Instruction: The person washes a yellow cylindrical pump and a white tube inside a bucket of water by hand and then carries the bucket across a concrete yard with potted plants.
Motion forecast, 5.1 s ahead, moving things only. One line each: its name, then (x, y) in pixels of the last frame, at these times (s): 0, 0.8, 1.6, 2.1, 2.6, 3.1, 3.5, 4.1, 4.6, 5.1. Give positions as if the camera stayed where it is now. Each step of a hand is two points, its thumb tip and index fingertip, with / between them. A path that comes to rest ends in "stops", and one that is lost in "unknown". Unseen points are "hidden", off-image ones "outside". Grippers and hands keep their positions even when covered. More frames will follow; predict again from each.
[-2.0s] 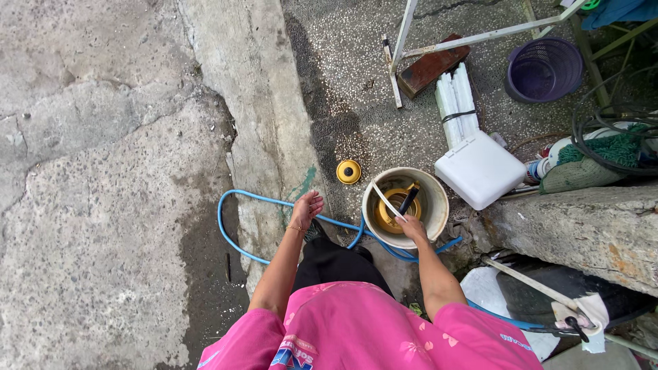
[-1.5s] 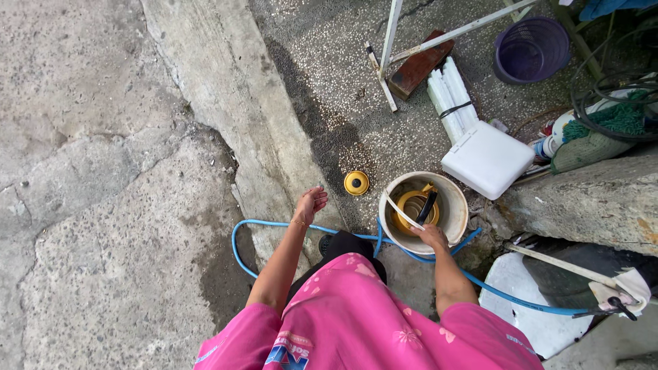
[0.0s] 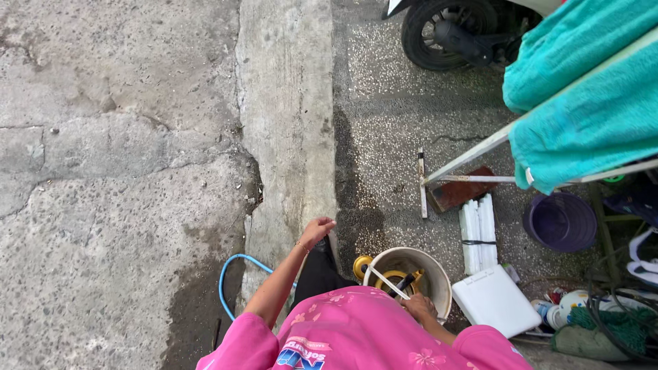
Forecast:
white bucket with a yellow kettle inside: (407, 286) (346, 173) (303, 112) (287, 74) (279, 47) (272, 23) (260, 9) outside outside outside
left hand: (338, 218)/(337, 223) (298, 177)/(299, 173) (266, 123)/(266, 122) (236, 85)/(239, 86) (237, 59)/(238, 60) (232, 26)/(233, 28) (217, 8)/(220, 9) outside outside outside
right hand: (397, 298)/(410, 298) (348, 184)/(353, 182) (306, 122)/(310, 122) (286, 82)/(291, 83) (280, 57)/(286, 59) (269, 32)/(275, 34) (258, 13)/(264, 17) outside outside outside

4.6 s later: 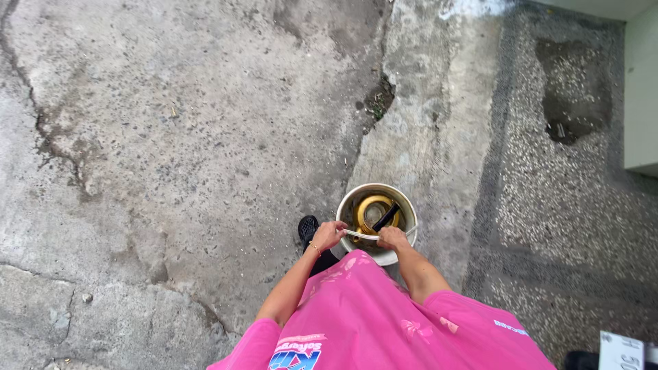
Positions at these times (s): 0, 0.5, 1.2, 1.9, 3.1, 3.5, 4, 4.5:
white bucket with a yellow kettle inside: (376, 223) (351, 188) (336, 132) (317, 84) outside outside outside outside
left hand: (346, 228)/(346, 222) (302, 191)/(304, 186) (312, 135)/(313, 132) (285, 82)/(289, 82) (301, 1)/(304, 0) outside outside outside
right hand: (379, 239)/(380, 237) (347, 200)/(353, 200) (337, 150)/(341, 151) (316, 100)/(320, 102) (312, 6)/(315, 10) outside outside outside

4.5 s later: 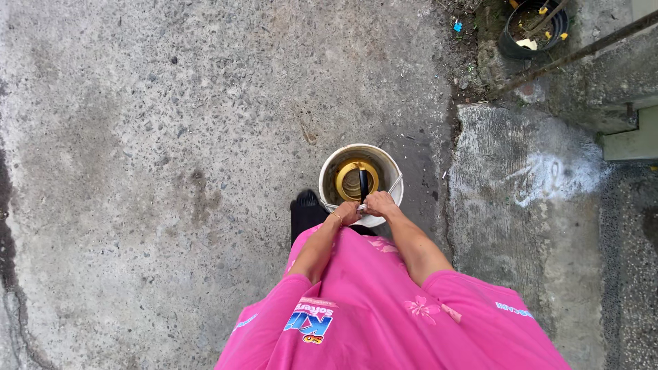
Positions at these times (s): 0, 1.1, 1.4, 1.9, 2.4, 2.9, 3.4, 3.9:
white bucket with a yellow kettle inside: (361, 185) (338, 64) (335, 46) outside outside outside outside outside
left hand: (366, 218)/(361, 211) (344, 91)/(338, 91) (342, 73)/(335, 75) (330, 35)/(328, 39) outside outside outside outside
right hand: (362, 210)/(365, 205) (337, 87)/(345, 83) (334, 65)/(339, 62) (321, 11)/(327, 10) outside outside outside outside

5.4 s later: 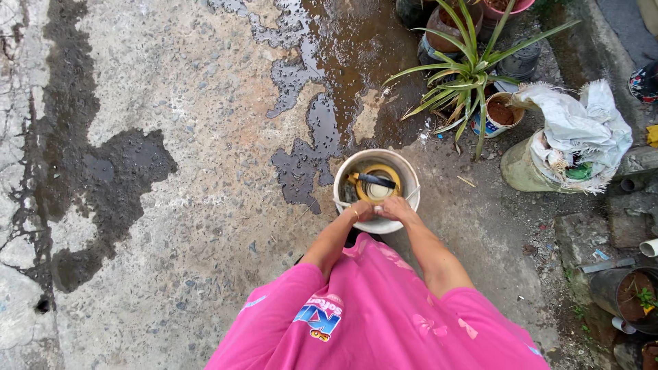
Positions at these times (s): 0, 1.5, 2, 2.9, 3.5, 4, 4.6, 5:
white bucket with a yellow kettle inside: (376, 190) (327, 75) (313, 21) outside outside outside outside outside
left hand: (376, 217)/(373, 213) (326, 103)/(324, 105) (316, 51)/(313, 55) (307, 27)/(304, 33) outside outside outside outside
right hand: (373, 213)/(378, 208) (315, 78)/(319, 77) (307, 26)/(313, 25) outside outside outside outside outside

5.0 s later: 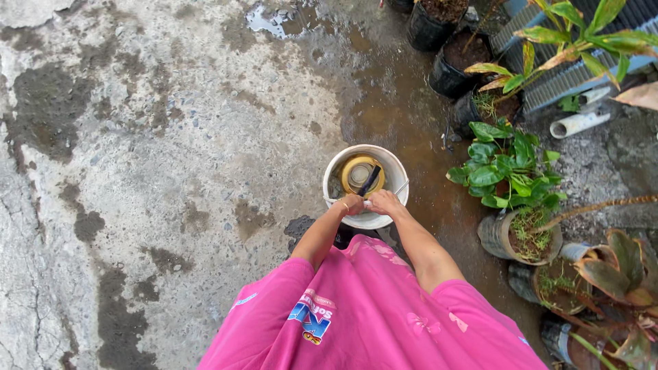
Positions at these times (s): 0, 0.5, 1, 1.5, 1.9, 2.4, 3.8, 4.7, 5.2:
white bucket with a yellow kettle inside: (366, 186) (351, 164) (353, 147) (336, 105) (316, 70) (305, 78) (303, 70) stops
left hand: (366, 207)/(363, 206) (353, 186)/(350, 188) (357, 172)/(349, 174) (336, 129)/(340, 127) (322, 80)/(318, 83) (306, 85)/(302, 90) (308, 98)/(303, 89) (303, 92)/(300, 88) (304, 94)/(300, 89)
right hand: (366, 209)/(370, 204) (354, 178)/(357, 175) (350, 157)/(354, 155) (332, 109)/(338, 111) (314, 74)/(322, 75) (301, 83)/(308, 84) (319, 93)/(314, 87) (314, 86)/(311, 82) (315, 87)/(313, 83)

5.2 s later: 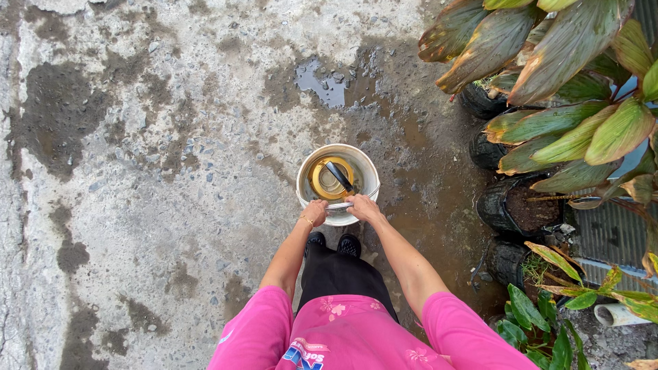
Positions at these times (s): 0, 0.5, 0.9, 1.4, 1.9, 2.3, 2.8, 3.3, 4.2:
left hand: (332, 213)/(329, 204) (335, 215)/(332, 207) (335, 212)/(331, 206) (325, 204)/(324, 207) (325, 202)/(325, 201) (326, 191)/(322, 187) (313, 188)/(296, 177) (313, 189)/(321, 190) (328, 191)/(332, 189)
right hand: (347, 210)/(345, 201) (342, 216)/(350, 209) (336, 213)/(348, 212) (330, 211)/(343, 212) (338, 210)/(343, 204) (349, 196)/(352, 192) (337, 203)/(346, 200) (331, 207)/(337, 203) (345, 208)/(351, 211)

